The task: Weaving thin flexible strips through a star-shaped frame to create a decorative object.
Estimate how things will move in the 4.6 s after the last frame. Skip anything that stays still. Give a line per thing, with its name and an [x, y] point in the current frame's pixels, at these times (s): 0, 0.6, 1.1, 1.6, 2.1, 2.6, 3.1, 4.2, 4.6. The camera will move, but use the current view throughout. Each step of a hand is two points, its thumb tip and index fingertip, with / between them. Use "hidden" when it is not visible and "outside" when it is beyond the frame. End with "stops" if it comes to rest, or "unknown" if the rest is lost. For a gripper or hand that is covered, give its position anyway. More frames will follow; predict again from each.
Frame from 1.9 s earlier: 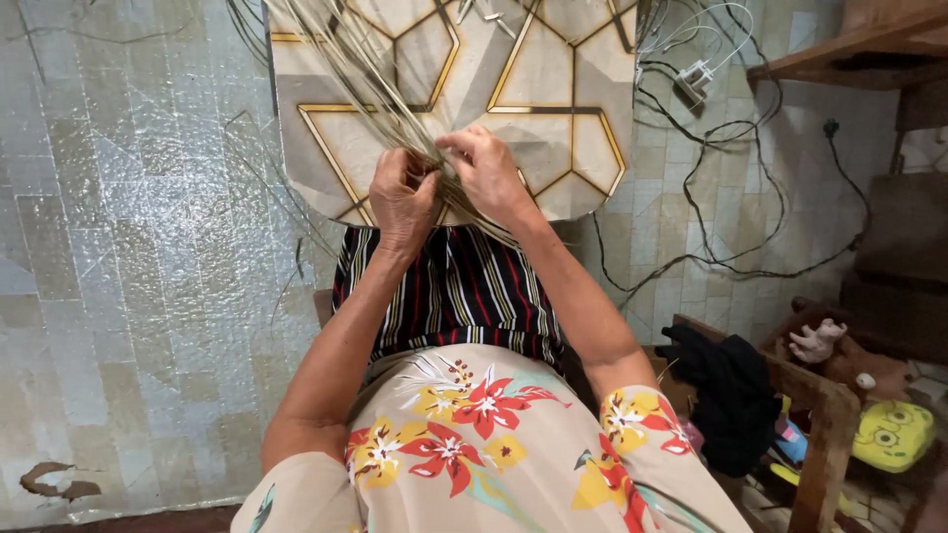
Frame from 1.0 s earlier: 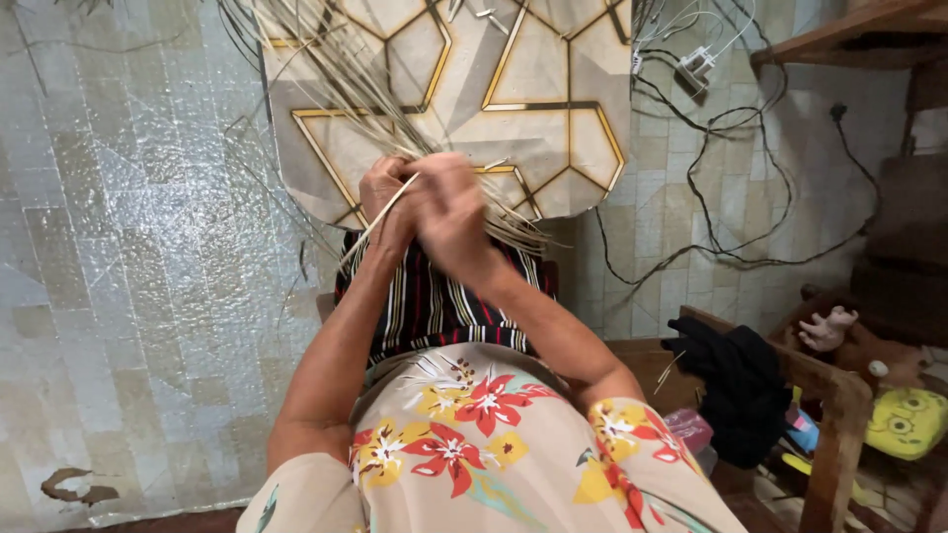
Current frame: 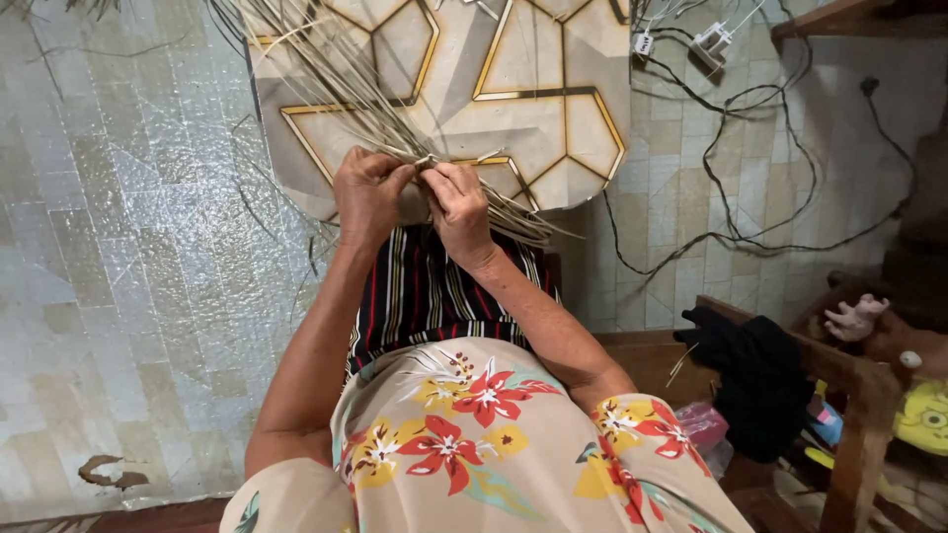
star frame with woven bundle of strips: [421, 163] [417, 165] [415, 163] [412, 163] [412, 162] [394, 150] [402, 156] [424, 169] [426, 170]
right hand: [425, 183]/[422, 175] [425, 179]/[421, 161] [420, 180]/[414, 160] [424, 179]/[414, 158] [423, 180]/[414, 157] [396, 160]/[387, 150] [405, 176]/[404, 176] [429, 196]/[433, 190] [430, 187]/[428, 184]

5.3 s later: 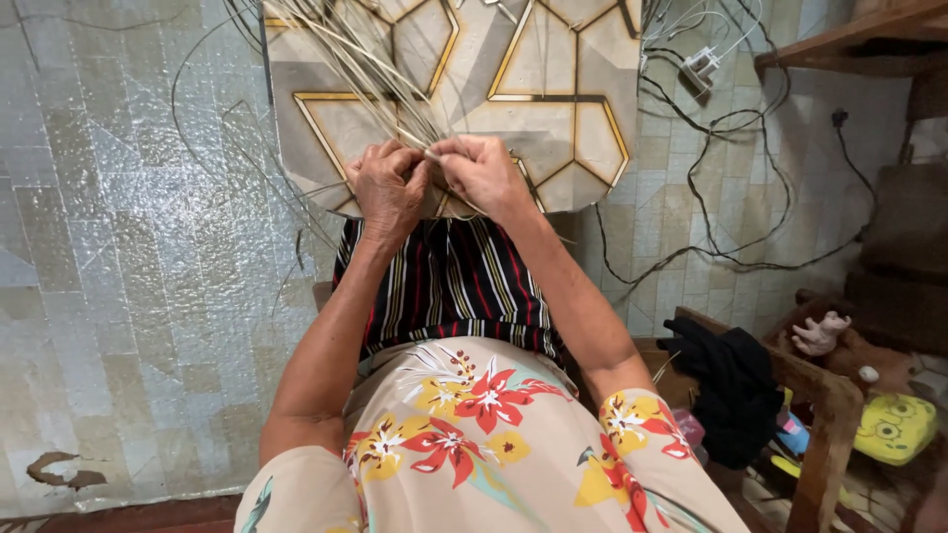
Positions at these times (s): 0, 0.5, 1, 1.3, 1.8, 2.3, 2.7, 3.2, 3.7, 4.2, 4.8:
right hand: [441, 161]/[434, 159] [435, 149]/[427, 130] [432, 183]/[434, 177] [435, 180]/[442, 168] [442, 184]/[444, 169] [451, 189]/[452, 185] [439, 179]/[444, 174] [441, 166]/[429, 162] [426, 164]/[425, 153] [428, 187]/[432, 184] [436, 185]/[442, 181]

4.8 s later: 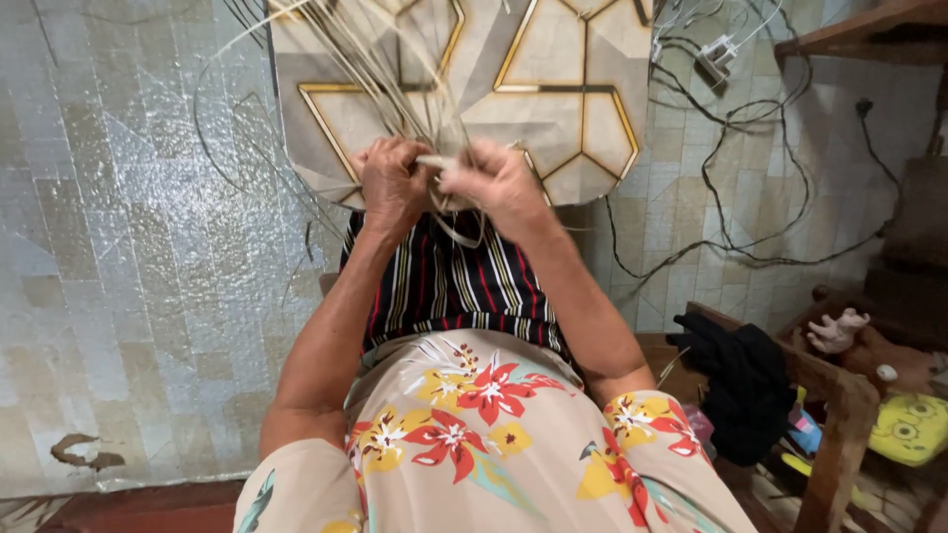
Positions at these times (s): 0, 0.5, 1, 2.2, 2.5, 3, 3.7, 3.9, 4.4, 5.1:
left hand: [434, 163]/[428, 157] [420, 168]/[431, 162] [424, 163]/[429, 160] [430, 162]/[422, 168] [430, 163]/[425, 165] [436, 164]/[427, 163] [433, 161]/[425, 158] [432, 157]/[425, 158] [426, 155]/[422, 153] outside
right hand: [439, 180]/[445, 177] [443, 181]/[455, 184] [435, 177]/[449, 180] [423, 156]/[429, 150] [446, 172]/[452, 171] [442, 196]/[442, 190] [634, 174]/[678, 138] [497, 240]/[509, 216] [443, 193]/[434, 182] [444, 186]/[441, 178]

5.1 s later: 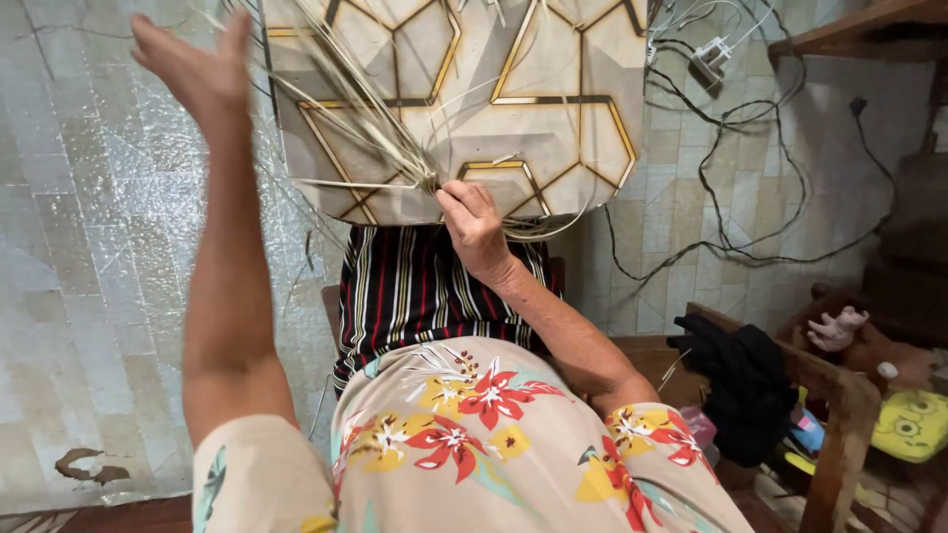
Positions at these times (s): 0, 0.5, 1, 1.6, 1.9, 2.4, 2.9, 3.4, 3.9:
star frame with woven bundle of strips: [430, 178] [439, 196] [436, 172] [448, 189] [452, 194] [433, 177] [422, 178] [391, 158] [410, 202]
left hand: [240, 15]/[130, 18] [440, 132]/[450, 136] outside [445, 169]/[420, 177] [442, 167]/[420, 178] [423, 164]/[411, 179] [417, 164]/[414, 176] [411, 180]/[419, 194] [377, 208]/[412, 195]
right hand: [443, 199]/[439, 191] [451, 217]/[445, 209] [447, 185]/[442, 182] [472, 211]/[469, 199] [607, 226]/[603, 232] outside unknown

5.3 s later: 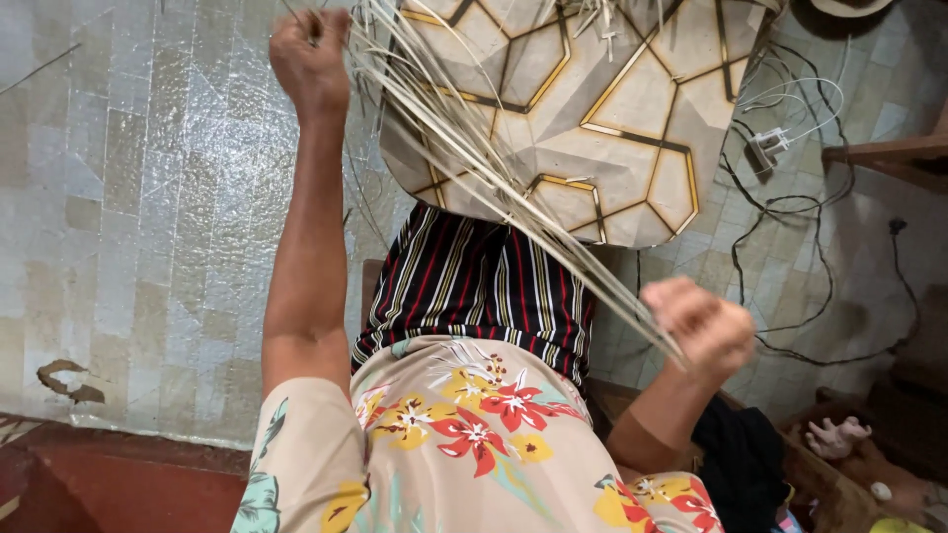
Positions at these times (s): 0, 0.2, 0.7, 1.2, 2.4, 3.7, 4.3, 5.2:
star frame with woven bundle of strips: [507, 198] [507, 198] [507, 198] [507, 198] [500, 190] [482, 181] [496, 190] [491, 195]
single thin pale strip: [496, 204] [502, 233] [532, 269] [634, 288] [616, 158] [600, 149] [619, 165] [617, 175]
left hand: [349, 9]/[310, 28] [406, 126]/[409, 91] [548, 227]/[543, 218] [453, 177]/[454, 183] [484, 188]/[481, 186] [472, 193]/[475, 190] [482, 192]/[481, 188] [482, 191]/[482, 186]
right hand: [690, 355]/[675, 361] [577, 271]/[572, 268] [545, 230]/[546, 223] [717, 205]/[714, 210] [503, 209]/[494, 205] [484, 202]/[484, 200] [503, 195]/[506, 185] [489, 214]/[489, 207]

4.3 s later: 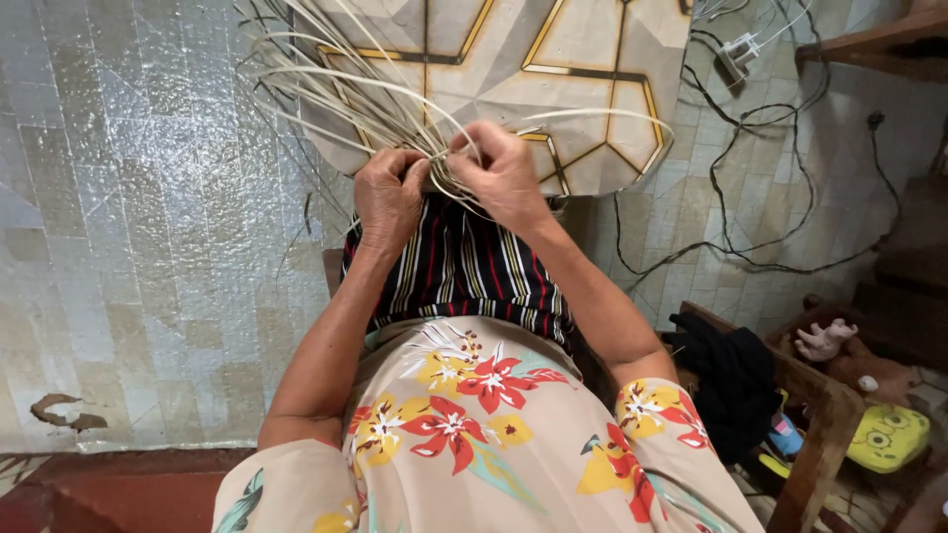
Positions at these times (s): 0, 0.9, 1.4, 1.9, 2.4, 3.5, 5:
right hand: [447, 166]/[448, 154] [441, 186]/[439, 179] [443, 157]/[425, 144] [438, 160]/[429, 136] [430, 191]/[430, 182] [449, 162]/[451, 156] [445, 167]/[445, 151]

